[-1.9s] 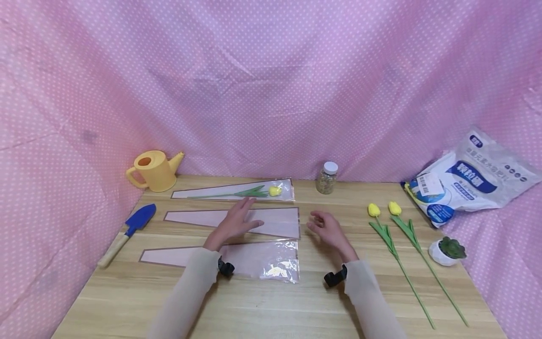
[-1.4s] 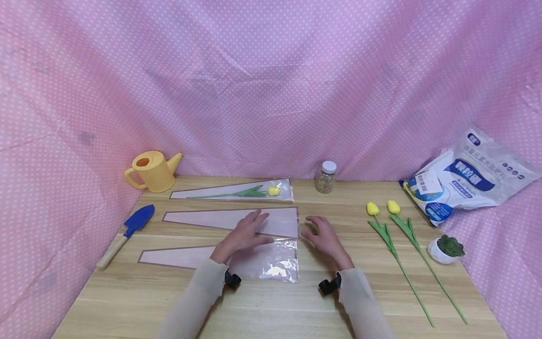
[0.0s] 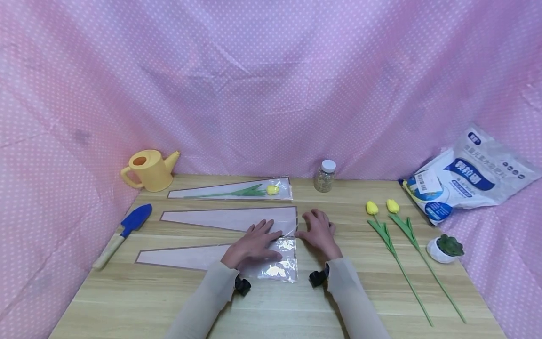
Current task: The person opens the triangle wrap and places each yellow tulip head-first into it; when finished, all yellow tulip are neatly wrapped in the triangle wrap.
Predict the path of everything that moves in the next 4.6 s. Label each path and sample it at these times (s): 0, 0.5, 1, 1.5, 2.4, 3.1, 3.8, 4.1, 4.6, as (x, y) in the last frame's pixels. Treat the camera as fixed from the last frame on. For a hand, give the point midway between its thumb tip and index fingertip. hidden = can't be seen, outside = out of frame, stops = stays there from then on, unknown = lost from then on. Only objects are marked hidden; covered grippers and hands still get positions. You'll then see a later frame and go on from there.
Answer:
right hand: (298, 226) (292, 223) (287, 220) (290, 214) (288, 212) (284, 214) (279, 212) (277, 212) (281, 213)

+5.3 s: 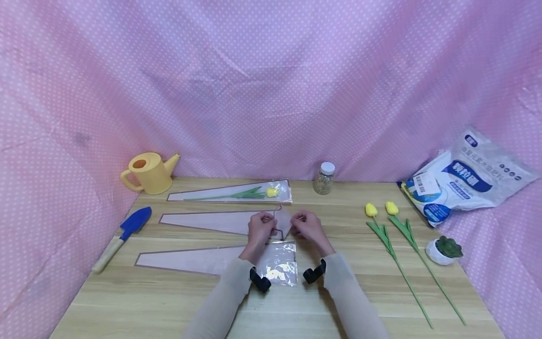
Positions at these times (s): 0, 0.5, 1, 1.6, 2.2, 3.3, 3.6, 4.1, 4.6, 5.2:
right hand: (290, 223) (293, 225) (291, 224) (308, 219) (339, 226) (397, 243) (399, 254) (400, 270) stops

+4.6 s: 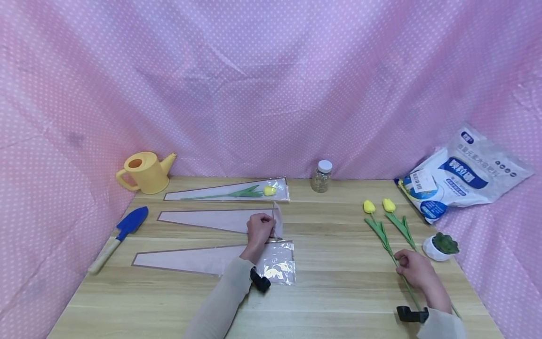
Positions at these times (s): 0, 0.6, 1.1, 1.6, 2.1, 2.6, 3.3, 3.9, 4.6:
yellow tulip with green stem: (393, 255) (393, 256) (394, 252) (386, 240) (377, 234) (371, 230) (365, 225) (361, 220) (355, 216)
right hand: (398, 266) (399, 266) (397, 260) (384, 250) (378, 242) (367, 235) (359, 229) (353, 223) (346, 218)

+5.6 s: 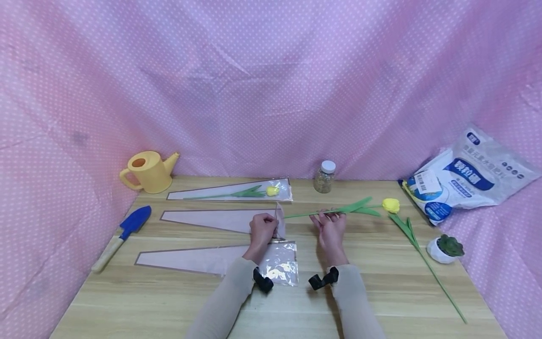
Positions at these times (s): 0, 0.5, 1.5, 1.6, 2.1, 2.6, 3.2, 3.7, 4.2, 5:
yellow tulip with green stem: (336, 211) (338, 210) (322, 209) (324, 210) (316, 209) (315, 212) (308, 213) (299, 214) (294, 215) (291, 216)
right hand: (326, 212) (327, 211) (320, 207) (321, 208) (317, 206) (319, 209) (320, 209) (315, 210) (310, 211) (310, 212)

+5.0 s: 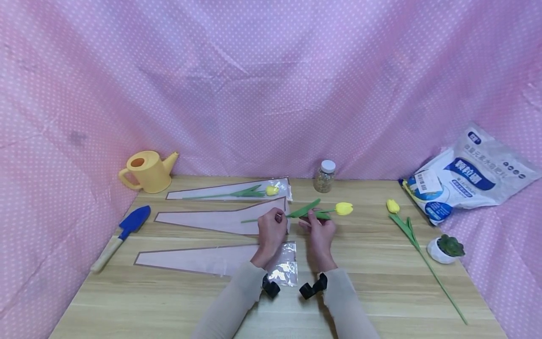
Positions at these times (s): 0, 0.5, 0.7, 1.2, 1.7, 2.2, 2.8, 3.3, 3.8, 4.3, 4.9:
clear pink triangular flower wrap: (229, 220) (228, 221) (228, 221) (227, 221) (227, 221) (230, 221) (234, 221) (238, 222) (241, 221) (246, 219) (250, 219)
yellow tulip with green stem: (290, 216) (286, 216) (283, 216) (280, 216) (273, 217) (269, 218) (263, 219) (268, 220) (270, 219) (275, 215) (278, 216)
left hand: (282, 217) (282, 216) (283, 216) (282, 215) (282, 215) (286, 215) (293, 216) (290, 214) (270, 213) (255, 217) (257, 216)
right hand: (310, 212) (313, 211) (310, 213) (312, 214) (310, 214) (304, 214) (299, 216) (305, 215) (307, 214) (314, 212) (319, 210)

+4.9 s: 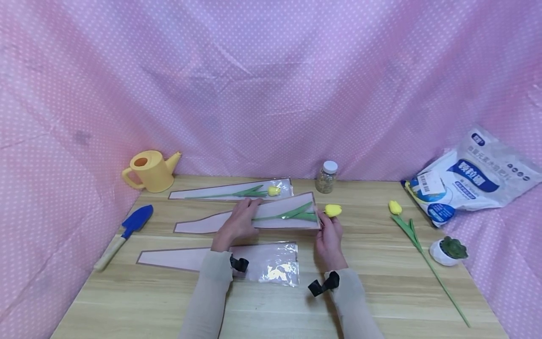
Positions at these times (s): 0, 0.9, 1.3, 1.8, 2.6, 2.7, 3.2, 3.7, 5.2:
clear pink triangular flower wrap: (252, 219) (253, 220) (253, 220) (252, 219) (249, 218) (247, 218) (236, 217) (231, 214) (232, 214)
yellow tulip with green stem: (279, 217) (271, 218) (267, 218) (254, 220) (245, 221) (243, 221) (232, 220) (228, 217) (230, 215)
left hand: (259, 217) (261, 217) (262, 217) (261, 215) (260, 215) (258, 215) (249, 216) (244, 214) (252, 233)
right hand: (321, 211) (329, 208) (325, 210) (320, 208) (309, 213) (307, 215) (299, 223) (291, 224) (300, 245)

